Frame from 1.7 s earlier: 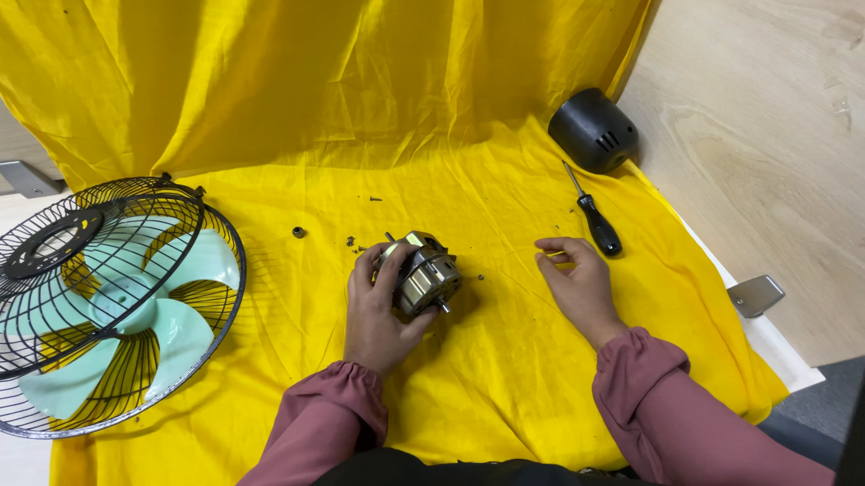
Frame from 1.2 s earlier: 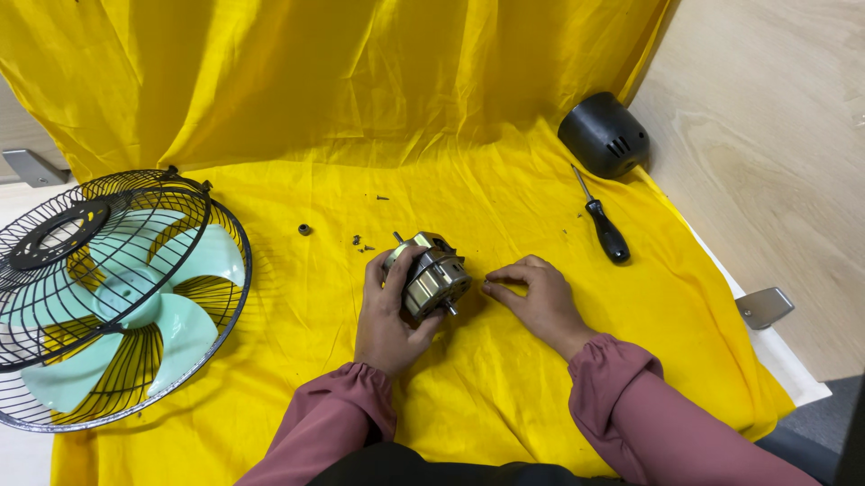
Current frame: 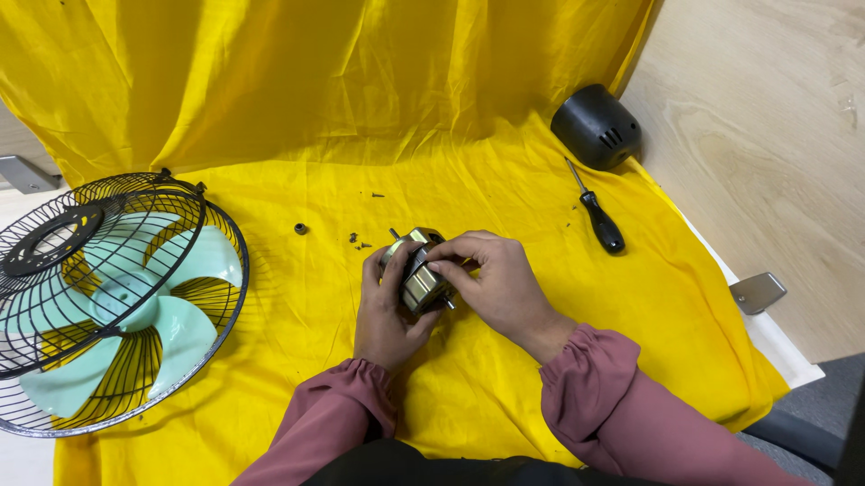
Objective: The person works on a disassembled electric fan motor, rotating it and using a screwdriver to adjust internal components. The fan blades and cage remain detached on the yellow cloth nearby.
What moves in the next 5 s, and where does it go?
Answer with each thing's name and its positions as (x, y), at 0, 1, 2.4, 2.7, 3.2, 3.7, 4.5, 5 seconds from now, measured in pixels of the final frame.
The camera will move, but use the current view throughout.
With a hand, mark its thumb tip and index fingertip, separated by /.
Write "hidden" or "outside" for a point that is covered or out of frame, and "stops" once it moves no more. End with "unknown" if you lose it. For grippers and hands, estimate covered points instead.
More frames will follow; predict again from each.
right hand: (435, 267)/(432, 255) (439, 274)/(435, 264) (442, 262)/(447, 266) (438, 266)/(445, 268) (440, 263)/(451, 267) (441, 264)/(449, 264) (444, 259)/(441, 250) (443, 264)/(441, 256)

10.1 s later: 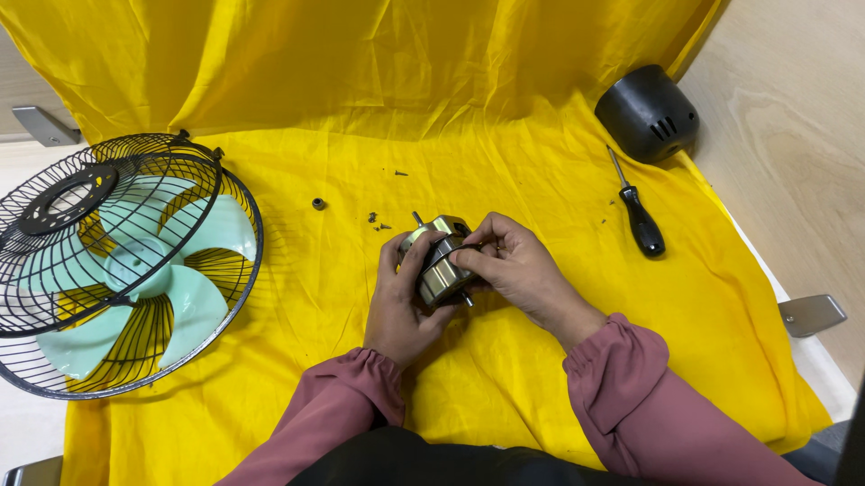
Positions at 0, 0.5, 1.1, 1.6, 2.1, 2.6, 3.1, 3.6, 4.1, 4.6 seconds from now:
right hand: (459, 254)/(469, 247) (459, 249)/(470, 253) (462, 270)/(460, 246) (461, 274)/(457, 252) (458, 266)/(456, 250) (461, 268)/(451, 245) (456, 291)/(455, 252) (449, 285)/(463, 250) (451, 279)/(463, 248) (465, 255)/(469, 251)

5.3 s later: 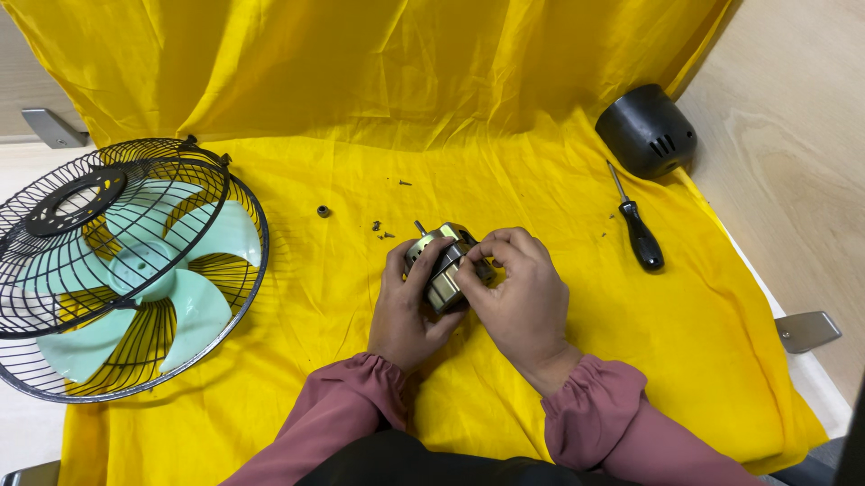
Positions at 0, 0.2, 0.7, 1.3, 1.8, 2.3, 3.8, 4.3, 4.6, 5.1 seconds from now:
left hand: (459, 314)/(447, 241) (461, 312)/(447, 239) (456, 317)/(449, 245) (455, 311)/(443, 241) (457, 305)/(437, 237) (454, 304)/(430, 238) (450, 307)/(427, 239) (450, 305)/(427, 240) (447, 308)/(428, 242) (448, 305)/(421, 239)
right hand: (460, 268)/(475, 259) (464, 265)/(478, 255) (465, 272)/(473, 268) (464, 269)/(471, 262) (456, 261)/(465, 252) (452, 269)/(456, 249) (448, 272)/(447, 253) (447, 267)/(444, 255) (449, 265)/(448, 256) (498, 249)/(485, 247)

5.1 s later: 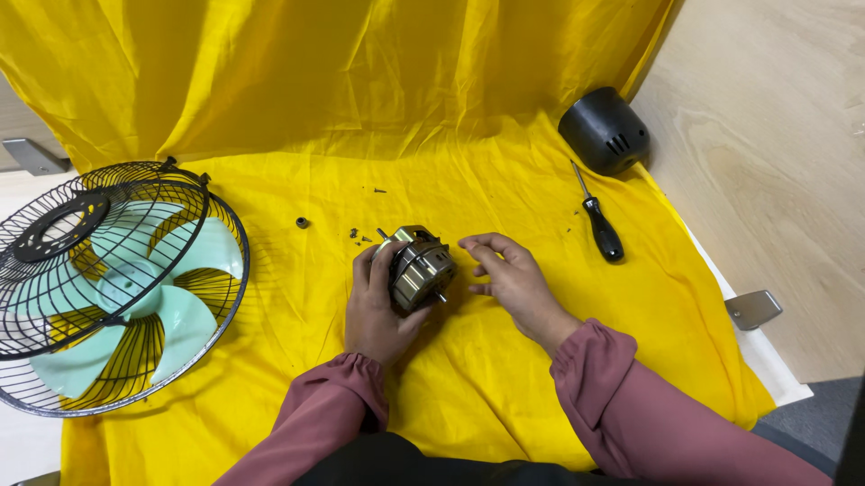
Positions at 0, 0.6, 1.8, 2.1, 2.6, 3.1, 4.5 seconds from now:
metal fan motor: (416, 270) (408, 269) (411, 273) (412, 273) (422, 251) (414, 232) (402, 241)
left hand: (429, 304)/(398, 244) (424, 297)/(381, 241) (423, 303)/(383, 244) (423, 304)/(383, 244) (447, 277)/(389, 237) (398, 235)/(405, 222) (426, 250)/(368, 234)
right hand: (473, 249)/(462, 248) (466, 274)/(461, 263) (444, 297)/(436, 263) (439, 293)/(436, 263) (452, 264)/(449, 233) (501, 209)/(476, 204) (447, 243)/(445, 217)

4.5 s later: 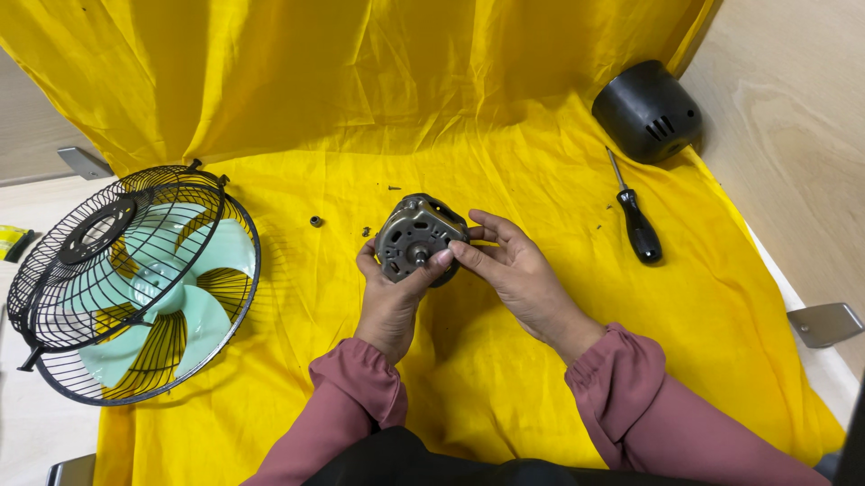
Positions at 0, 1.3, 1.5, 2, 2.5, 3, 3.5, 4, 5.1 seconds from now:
metal fan motor: (420, 243) (423, 260) (425, 265) (427, 269) (427, 270) (430, 270) (456, 264) (479, 259) (467, 249)
left hand: (442, 254)/(389, 234) (451, 286)/(387, 242) (452, 292)/(393, 249) (452, 293)/(396, 251) (452, 298)/(396, 251) (453, 296)/(395, 251) (441, 287)/(441, 235) (441, 290)/(418, 224) (432, 258)/(427, 225)
right hand: (465, 247)/(467, 216) (461, 247)/(460, 243) (461, 253)/(460, 248) (463, 259)/(460, 252) (465, 260)/(463, 253) (493, 248)/(488, 243) (483, 241)/(452, 249) (497, 261)/(478, 239) (454, 270)/(483, 220)

